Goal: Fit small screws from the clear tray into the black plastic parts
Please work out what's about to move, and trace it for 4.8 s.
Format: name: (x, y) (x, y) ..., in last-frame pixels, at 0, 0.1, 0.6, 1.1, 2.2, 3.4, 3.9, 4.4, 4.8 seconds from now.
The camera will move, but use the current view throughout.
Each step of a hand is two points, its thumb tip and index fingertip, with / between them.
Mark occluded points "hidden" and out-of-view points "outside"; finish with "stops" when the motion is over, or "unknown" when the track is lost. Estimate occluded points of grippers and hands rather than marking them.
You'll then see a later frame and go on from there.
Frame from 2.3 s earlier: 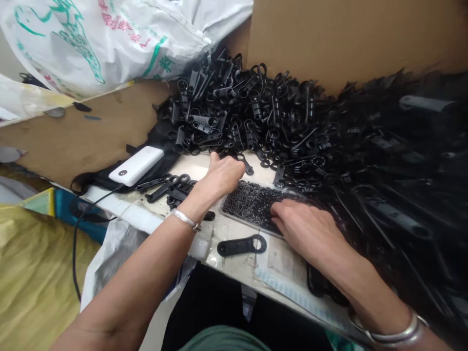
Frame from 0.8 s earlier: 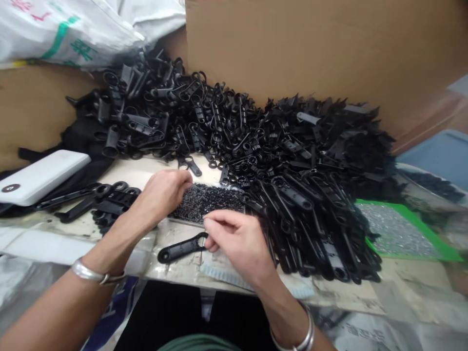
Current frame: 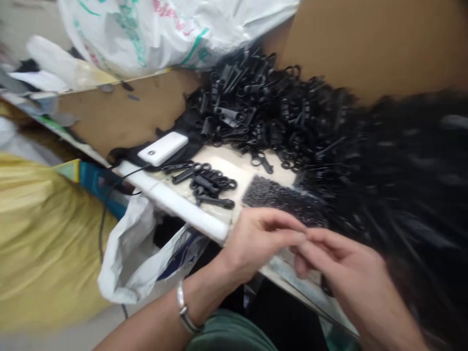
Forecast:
black plastic part with ring end: hidden hidden hidden hidden (274, 238) (267, 241) (267, 239) (267, 239) (264, 236)
left hand: (319, 235)/(310, 231) (325, 243)/(314, 240) (294, 235)/(290, 229) (305, 245)/(298, 237) (273, 244)/(284, 223) (255, 244)/(262, 239) (257, 243)/(262, 251) (253, 245)/(260, 255) (256, 247)/(261, 255)
right hand: (299, 239)/(297, 241) (303, 243)/(298, 245) (303, 238)/(303, 237) (312, 248)/(308, 251) (303, 247)/(299, 247) (285, 253)/(283, 264) (285, 250)/(278, 253) (290, 254)/(284, 261) (291, 253)/(279, 257)

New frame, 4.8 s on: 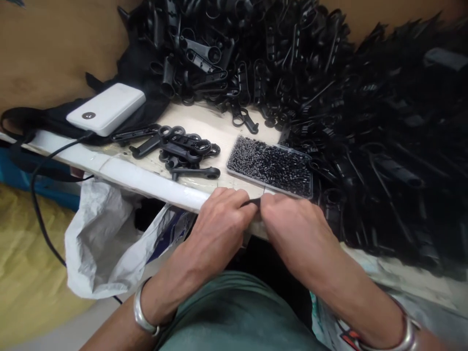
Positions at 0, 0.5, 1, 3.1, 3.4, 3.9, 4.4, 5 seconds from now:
black plastic part with ring end: (254, 203) (264, 204) (268, 204) hidden hidden hidden hidden hidden
black plastic part with ring end: (196, 173) (196, 173) (196, 173) (221, 175) (253, 197) (257, 205) stops
left hand: (248, 216)/(253, 222) (246, 217)/(259, 216) (248, 218)/(277, 214) (213, 178)/(219, 181) (243, 202)/(251, 203) (245, 206)/(250, 217) (253, 207)/(257, 206) (252, 208)/(258, 204)
right hand: (283, 215)/(271, 220) (290, 206)/(286, 213) (294, 203)/(282, 190) unknown

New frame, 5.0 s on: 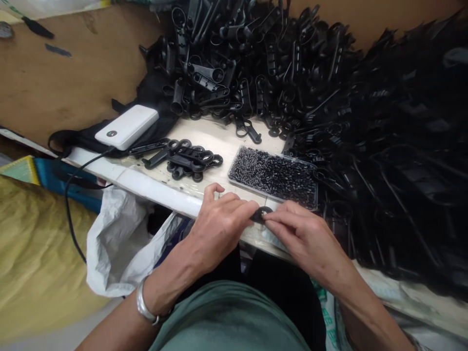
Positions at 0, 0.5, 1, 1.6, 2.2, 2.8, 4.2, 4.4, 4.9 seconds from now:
left hand: (249, 217)/(255, 213) (248, 217)/(257, 216) (251, 216)/(256, 218) (243, 171)/(241, 182) (243, 167)/(251, 179) (272, 174)/(270, 167) (269, 197)/(278, 176) (271, 199)/(280, 178) (269, 201)/(280, 181)
right hand: (270, 220)/(262, 225) (268, 219)/(261, 229) (272, 221)/(263, 227) (282, 185)/(281, 191) (295, 182)/(283, 183) (290, 181)/(284, 179) (291, 203)/(286, 196) (291, 203)/(288, 194) (285, 202)/(284, 199)

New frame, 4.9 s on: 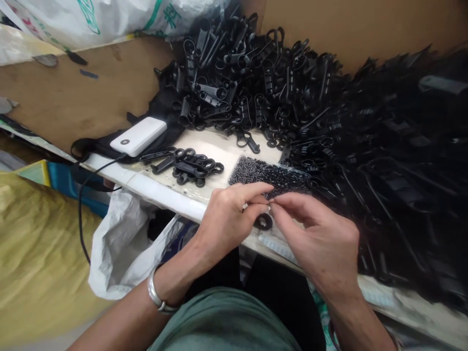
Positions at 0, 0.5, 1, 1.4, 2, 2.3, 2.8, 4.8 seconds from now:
left hand: (264, 205)/(274, 187) (246, 223)/(255, 213) (250, 226)/(257, 216) (249, 223)/(256, 223) (244, 228)/(257, 233) (250, 230)/(250, 240) (242, 228)/(256, 231) (188, 192)/(195, 181)
right hand: (279, 206)/(277, 202) (282, 227)/(278, 229) (275, 231)/(268, 231) (269, 228)/(263, 235) (274, 222)/(265, 223) (278, 233)/(266, 237) (280, 221)/(273, 219) unknown

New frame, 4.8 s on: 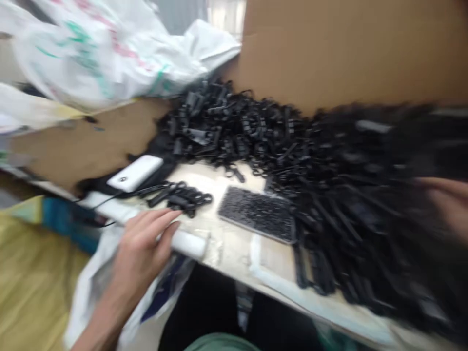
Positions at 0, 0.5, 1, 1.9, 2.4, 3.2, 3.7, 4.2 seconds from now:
black plastic part with ring end: hidden hidden hidden (234, 245) (235, 245) (235, 246) (238, 248) (244, 252)
left hand: (174, 228)/(180, 218) (200, 202)/(198, 199) (248, 238)/(242, 225) (227, 239)/(224, 251) (229, 252)/(235, 244) (231, 253)/(235, 249) (234, 257)/(238, 249) (242, 261)/(247, 256)

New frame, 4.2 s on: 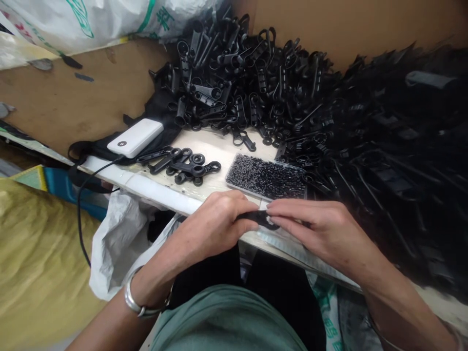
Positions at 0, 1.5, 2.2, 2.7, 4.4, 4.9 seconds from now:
black plastic part with ring end: (257, 217) (267, 221) (250, 212) (245, 213) stops
left hand: (258, 224)/(264, 220) (264, 228)/(270, 225) (248, 216)/(252, 212) (164, 169)/(175, 164) unknown
right hand: (278, 215)/(265, 217) (281, 218)/(272, 223) (263, 182)/(262, 187) (256, 182)/(257, 185) unknown

